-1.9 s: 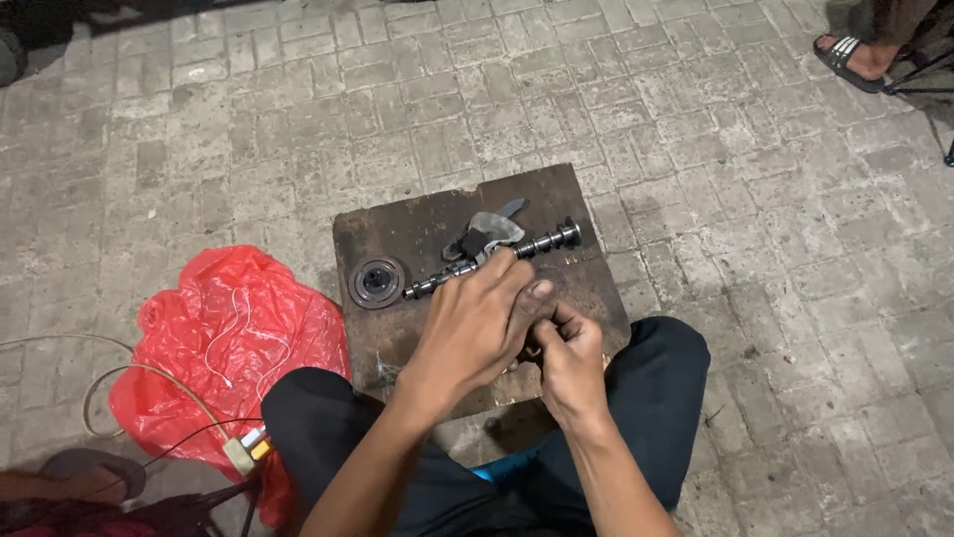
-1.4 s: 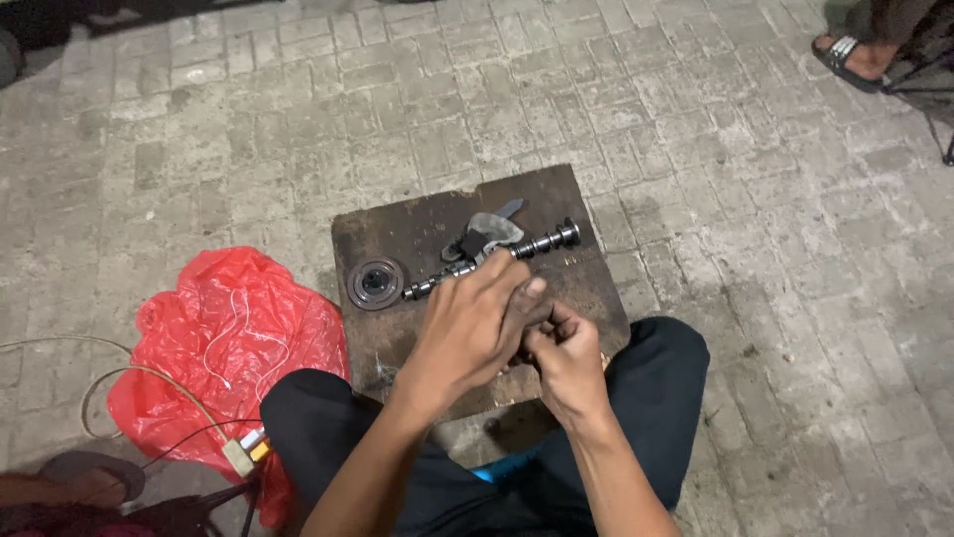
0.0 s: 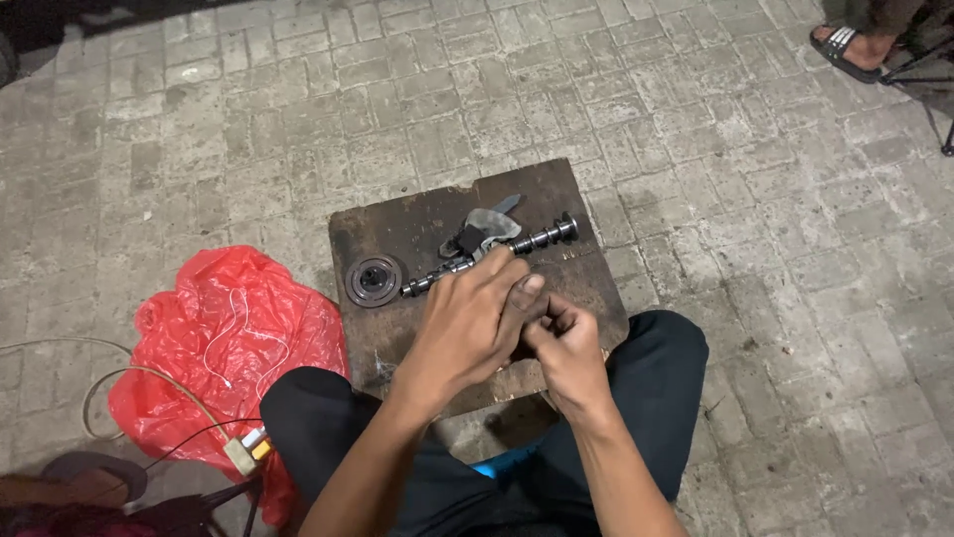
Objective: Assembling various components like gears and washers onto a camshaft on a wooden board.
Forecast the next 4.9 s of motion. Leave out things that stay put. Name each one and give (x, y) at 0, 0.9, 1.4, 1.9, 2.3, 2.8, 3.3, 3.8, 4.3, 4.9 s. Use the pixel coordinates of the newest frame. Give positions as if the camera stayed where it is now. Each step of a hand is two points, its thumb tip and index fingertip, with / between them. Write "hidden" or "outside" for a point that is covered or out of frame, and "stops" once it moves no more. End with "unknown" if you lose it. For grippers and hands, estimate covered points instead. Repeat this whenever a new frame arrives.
left hand: (536, 275)/(524, 303) (539, 273)/(524, 301) (537, 273)/(524, 309) (536, 284)/(517, 317) (536, 275)/(521, 309) (533, 283)/(518, 317) (527, 276)/(517, 314) (529, 279)/(520, 319) (535, 288)/(515, 316) (528, 299)/(518, 319)
right hand: (518, 328)/(512, 327) (531, 320)/(523, 330) (530, 323)/(525, 329) (521, 322)/(522, 339) (537, 305)/(529, 312) (523, 332)/(523, 325) (514, 327)/(517, 326) (528, 323)/(528, 327) (517, 334)/(528, 334) (517, 332)/(533, 337)

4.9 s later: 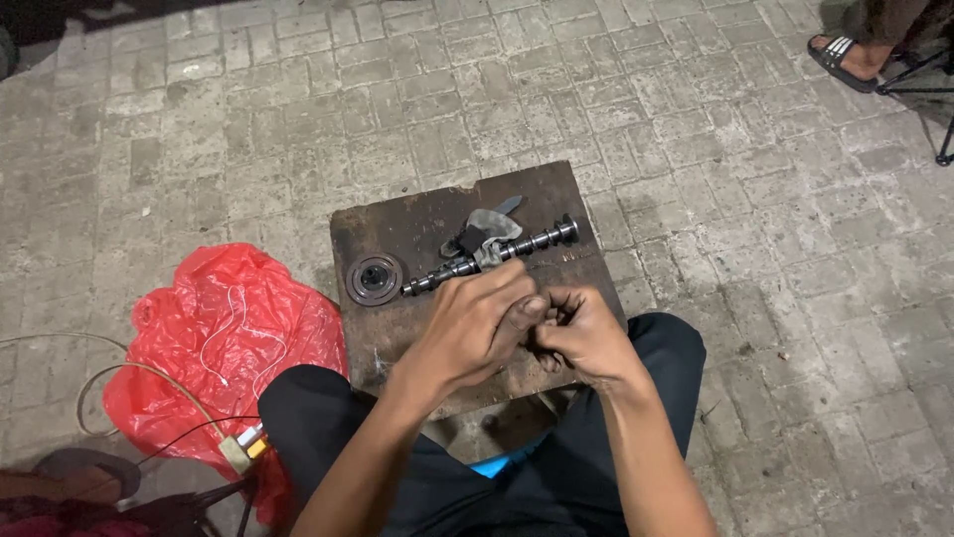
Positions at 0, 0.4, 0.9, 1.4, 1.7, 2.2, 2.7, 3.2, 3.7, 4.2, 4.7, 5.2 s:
left hand: (533, 295)/(522, 316) (539, 305)/(523, 322) (534, 293)/(519, 322) (524, 285)/(511, 316) (531, 285)/(518, 318) (539, 279)/(519, 315) (536, 264)/(520, 304) (538, 263)/(522, 303) (542, 267)/(521, 297) (529, 296)/(530, 299) (528, 301)/(510, 292) (527, 293)/(508, 290)
right hand: (519, 330)/(535, 334) (524, 316)/(541, 309) (527, 328)/(538, 318) (520, 327)/(537, 320) (520, 317)/(542, 315) (529, 316)/(550, 316) (529, 317)/(544, 318) (534, 313)/(550, 316) (532, 316)/(548, 318) (534, 324)/(532, 315) (530, 333)/(526, 330) (523, 309)/(526, 308)

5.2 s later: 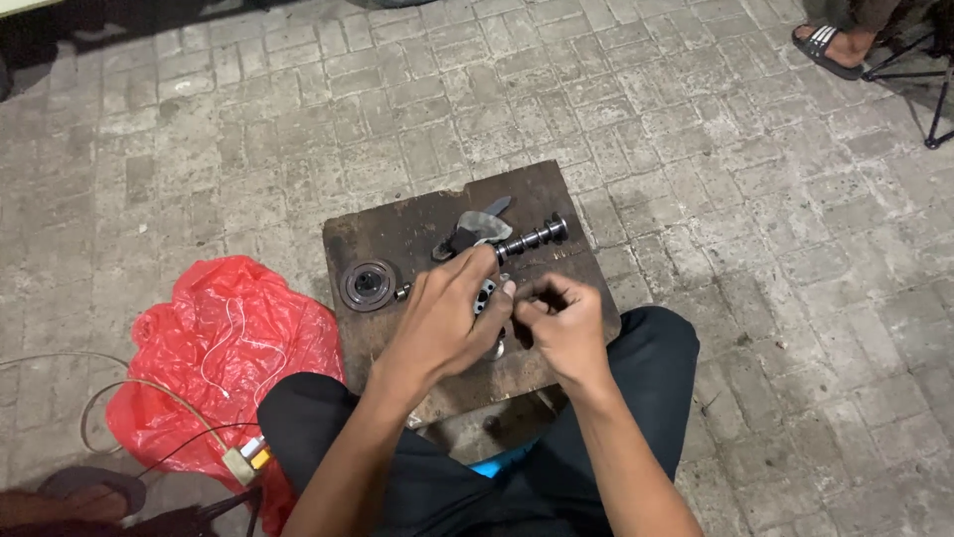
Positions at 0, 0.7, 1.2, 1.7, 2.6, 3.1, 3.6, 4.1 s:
left hand: (509, 289)/(491, 287) (501, 281)/(488, 285) (501, 277)/(489, 284) (500, 267)/(487, 278) (490, 258)/(477, 273) (495, 262)/(483, 278) (511, 271)/(496, 281) (515, 279)/(497, 287)

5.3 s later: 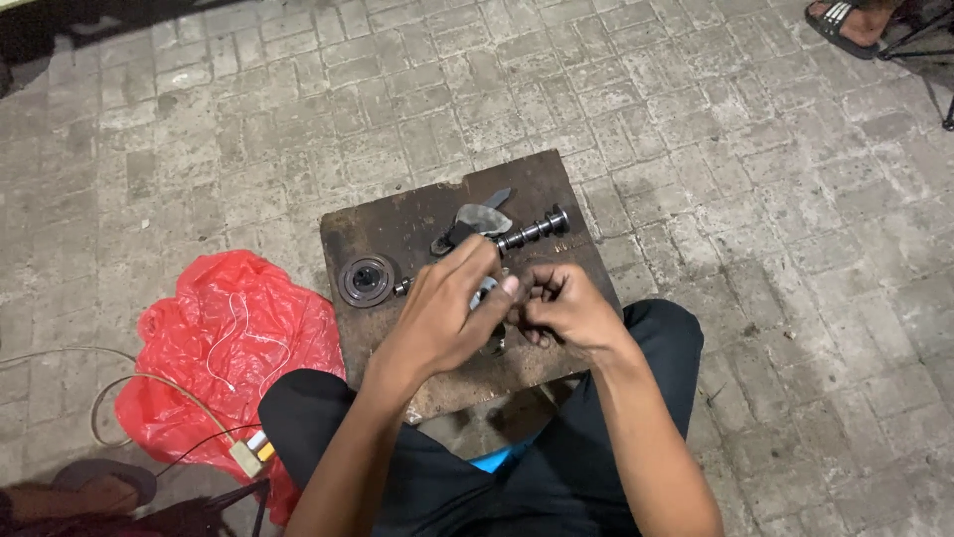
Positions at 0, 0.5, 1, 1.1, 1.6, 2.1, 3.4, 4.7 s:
left hand: (512, 279)/(496, 290) (490, 279)/(485, 276) (504, 290)/(498, 288) (506, 288)/(499, 288) (512, 287)/(503, 301) (507, 275)/(499, 294) (504, 293)/(503, 305) (519, 271)/(515, 303)
right hand: (512, 313)/(510, 300) (513, 313)/(511, 306) (522, 320)/(517, 315) (520, 324)/(517, 320) (511, 324)/(520, 316) (520, 309)/(528, 307) (504, 307)/(506, 296) (520, 291)/(507, 283)

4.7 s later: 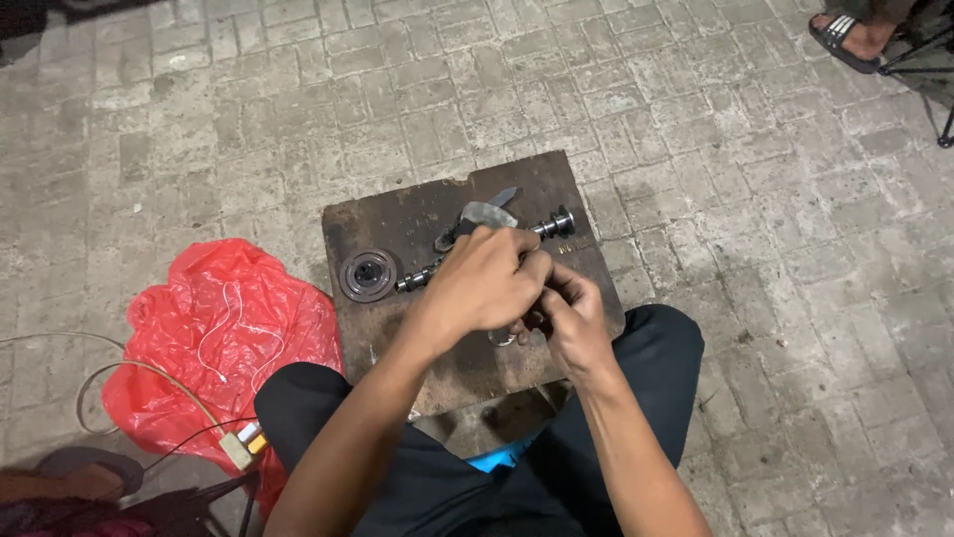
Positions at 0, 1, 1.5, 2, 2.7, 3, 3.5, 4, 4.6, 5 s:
steel camshaft with round holed end flange: (504, 312) (504, 314) (505, 312) (506, 310) (514, 311) (519, 306) stops
left hand: (538, 275)/(531, 307) (542, 280)/(530, 310) (548, 276)/(538, 299) (544, 284)/(542, 297) (548, 256)/(551, 266) (553, 246)/(556, 264) (557, 267)/(553, 275) (548, 270)/(546, 279) (546, 265)/(539, 283) (550, 271)/(545, 289)
right hand: (532, 294)/(518, 286) (535, 290)/(525, 292) (545, 293)/(529, 294) (532, 292)/(525, 290) (555, 284)/(542, 291) (554, 286)/(546, 288) (564, 280)/(547, 265) (524, 311)/(540, 314) (541, 304)/(542, 307) (552, 308)/(546, 310)

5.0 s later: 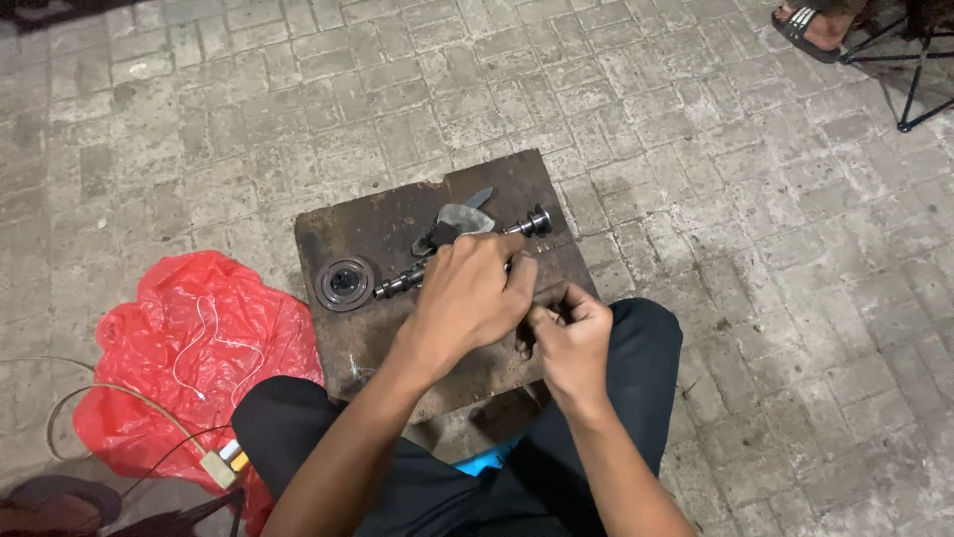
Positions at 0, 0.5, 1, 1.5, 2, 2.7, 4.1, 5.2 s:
left hand: (525, 274)/(522, 292) (528, 276)/(527, 294) (527, 266)/(519, 290) (525, 268)/(522, 270) (526, 272)/(526, 278) (504, 259)/(529, 303) (442, 262)/(519, 290) (438, 258)/(514, 286)
right hand: (532, 310)/(525, 313) (529, 311)/(528, 315) (531, 304)/(534, 315) (550, 285)/(547, 290) (528, 300)/(519, 304) (498, 310)/(504, 310) (530, 306)/(525, 304) (520, 296)/(522, 290)

